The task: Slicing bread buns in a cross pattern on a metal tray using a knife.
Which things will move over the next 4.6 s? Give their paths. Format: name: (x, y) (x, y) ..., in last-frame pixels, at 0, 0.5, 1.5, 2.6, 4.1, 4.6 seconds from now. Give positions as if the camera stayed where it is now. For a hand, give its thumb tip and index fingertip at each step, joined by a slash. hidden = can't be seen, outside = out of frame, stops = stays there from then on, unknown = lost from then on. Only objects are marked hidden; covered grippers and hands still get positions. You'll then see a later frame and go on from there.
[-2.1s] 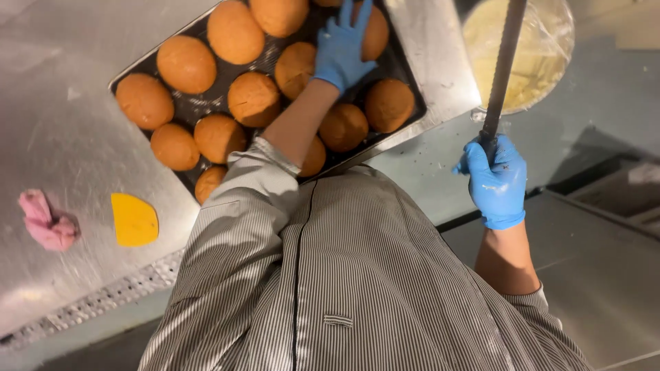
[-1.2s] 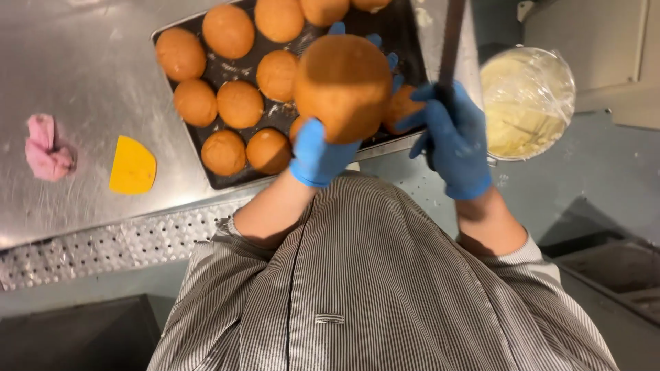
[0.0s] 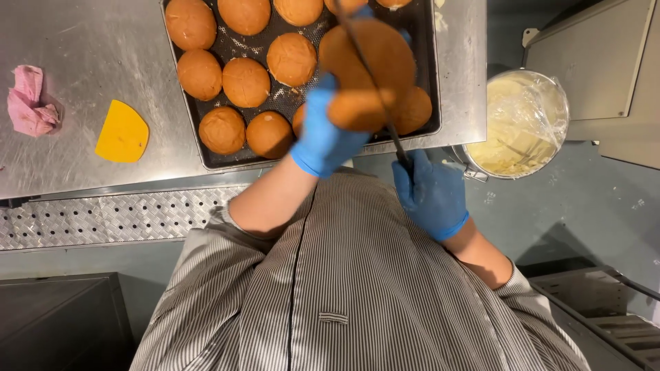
long serrated knife: (373, 82) (376, 75) (400, 81) (393, 85) (390, 89) (399, 75)
round bread bun: (367, 74) (369, 76) (389, 92) (384, 81) (380, 72) (395, 62)
left hand: (338, 92)/(369, 84) (326, 81)/(364, 66) (350, 82)/(380, 73) (310, 59)/(369, 48) (337, 50)/(391, 40) (353, 38)/(395, 29)
right hand: (396, 166)/(406, 165) (401, 163)/(403, 165) (415, 168)/(423, 166) (435, 182)/(445, 179) (407, 180)/(414, 175) (416, 167)/(426, 168)

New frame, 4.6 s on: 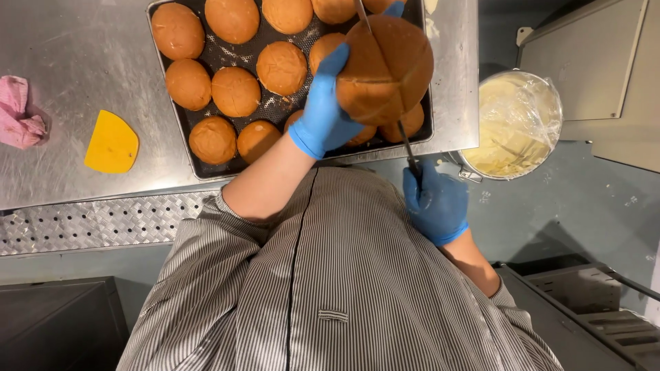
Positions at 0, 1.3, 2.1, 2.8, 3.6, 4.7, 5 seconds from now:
long serrated knife: (388, 82) (445, 43) (227, 49) (326, 59) (341, 99) (325, 108) (319, 106)
round bread bun: (384, 70) (378, 36) stops
round bread bun: (212, 140) (212, 140) (211, 120) (267, 116) (346, 114) (321, 99) (310, 93)
left hand: (342, 48)/(383, 39) (289, 85)/(273, 81) (215, 141)/(196, 94) (202, 99)/(266, 85) (305, 122)/(340, 103) (267, 116)/(305, 95) (241, 90)/(311, 81)
right hand: (406, 172)/(416, 174) (432, 107)/(431, 106) (230, 74)/(231, 69) (304, 101)/(308, 90) (361, 183)/(363, 179) (365, 195)/(367, 193) (373, 195)/(380, 192)

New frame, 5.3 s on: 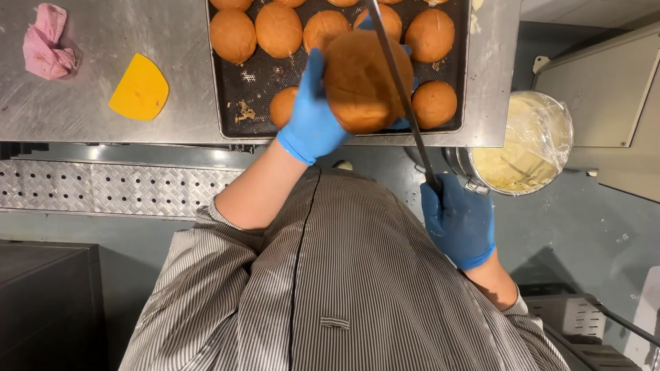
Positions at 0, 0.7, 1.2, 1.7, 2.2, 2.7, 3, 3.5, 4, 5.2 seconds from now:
long serrated knife: (400, 88) (394, 99) (384, 91) (423, 90) (385, 93) (388, 101) (388, 91) (347, 83) (385, 69) (481, 82)
round bread bun: (368, 81) (385, 84) (387, 91) (355, 73) (370, 65) (377, 68) (383, 72) (331, 71) (241, 87) (241, 104)
round bread bun: (287, 108) (287, 108) (287, 108) (287, 108) (287, 108) (287, 108) (287, 108) (287, 108) (287, 108) (397, 95)
left hand: (311, 51)/(371, 45) (341, 63)/(390, 53) (336, 68)/(385, 58) (300, 61)/(361, 32) (330, 53)/(377, 46) (329, 56)/(375, 48) (345, 62)/(381, 58) (319, 79)/(295, 39) (234, 90)/(217, 78) (367, 124)/(388, 92)
right hand: (425, 188)/(432, 188) (413, 192)/(419, 189) (408, 181)/(414, 182) (439, 190)/(438, 183) (411, 188)/(415, 183) (411, 196)/(417, 192) (406, 188)/(411, 180) (385, 156)/(391, 156) (407, 142)/(404, 155) (450, 131)/(438, 117)

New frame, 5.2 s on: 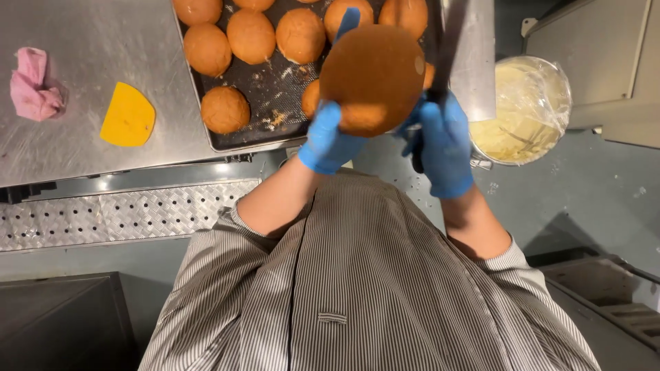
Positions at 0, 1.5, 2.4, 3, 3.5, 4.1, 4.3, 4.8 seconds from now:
long serrated knife: (447, 54) (365, 84) (382, 81) (364, 87) (385, 84) (366, 88) (366, 81) (343, 90)
round bread bun: (371, 80) (361, 84) (361, 74) (352, 79) (329, 73) (348, 74) (351, 70) (317, 61)
left hand: (345, 113)/(363, 79) (311, 81)/(348, 71) (316, 68)/(358, 56) (303, 79)/(343, 59) (274, 70)/(337, 30) (300, 64)/(343, 42) (313, 66)/(350, 52) (272, 54)/(318, 29)
right hand: (424, 107)/(412, 95) (402, 177)/(397, 188) (406, 172)/(413, 174) (397, 182)/(403, 179) (424, 183)/(429, 179) (398, 183)/(403, 180) (395, 170)/(401, 170) (386, 173)/(392, 171)

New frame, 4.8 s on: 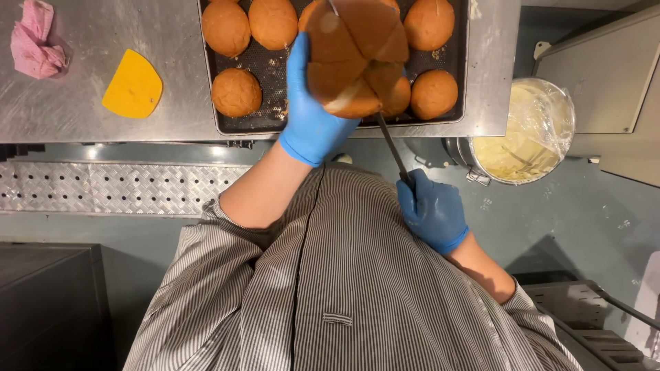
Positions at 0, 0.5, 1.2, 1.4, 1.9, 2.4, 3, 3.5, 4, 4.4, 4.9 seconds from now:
long serrated knife: (370, 91) (341, 84) (410, 63) (453, 61) (485, 53) (481, 71) (425, 79) (408, 78) (385, 88) (398, 87) (409, 90)
round bread bun: (356, 58) (333, 67) (282, 80) (281, 93) stops
round bread bun: (333, 85) (333, 85) (333, 85) (333, 85) (429, 99) (404, 67) (413, 95) (407, 73) (379, 61) (394, 74) (398, 84)
left hand: (309, 44)/(360, 25) (300, 64)/(309, 41) (278, 75)/(269, 64) (323, 91)/(313, 49) (417, 142)/(428, 69) (385, 82)/(407, 40) (360, 82)/(397, 71) (357, 65)/(394, 55) (330, 57)/(383, 46) (322, 52)/(388, 43) (346, 56)/(399, 46)
right hand: (402, 180)/(407, 179) (389, 161)/(400, 163) (424, 139)/(426, 147) (449, 135)/(445, 141) (452, 113)/(447, 107) (444, 129)/(430, 122) (417, 167)/(427, 165) (412, 166)/(421, 167) (400, 173)/(410, 162) (421, 181)/(423, 180) (426, 183)/(436, 183)

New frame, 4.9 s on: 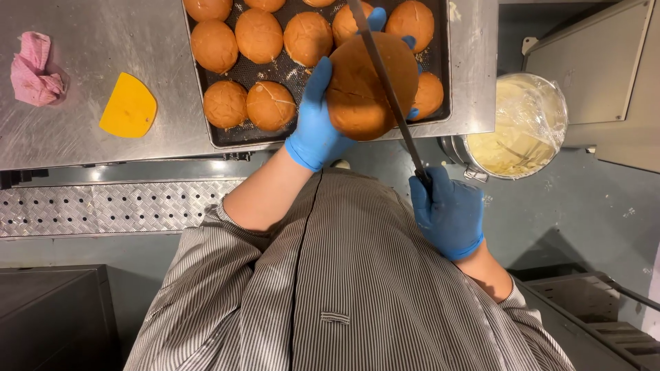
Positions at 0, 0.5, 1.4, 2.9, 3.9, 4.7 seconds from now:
long serrated knife: (388, 91) (381, 91) (372, 86) (395, 86) (371, 77) (529, 91)
round bread bun: (371, 86) (376, 97) (374, 90) (392, 85) (357, 60) (313, 83)
round bread bun: (367, 86) (367, 86) (367, 86) (367, 86) (367, 86) (379, 76)
left hand: (323, 63)/(373, 50) (338, 75)/(374, 57) (317, 72)/(369, 59) (348, 68)/(381, 57) (324, 64)/(322, 37) (382, 104)/(388, 53)
right hand: (413, 179)/(422, 178) (407, 180)/(418, 182) (403, 175)/(412, 174) (405, 177)/(410, 177) (404, 161)/(403, 167) (477, 140)/(480, 133)

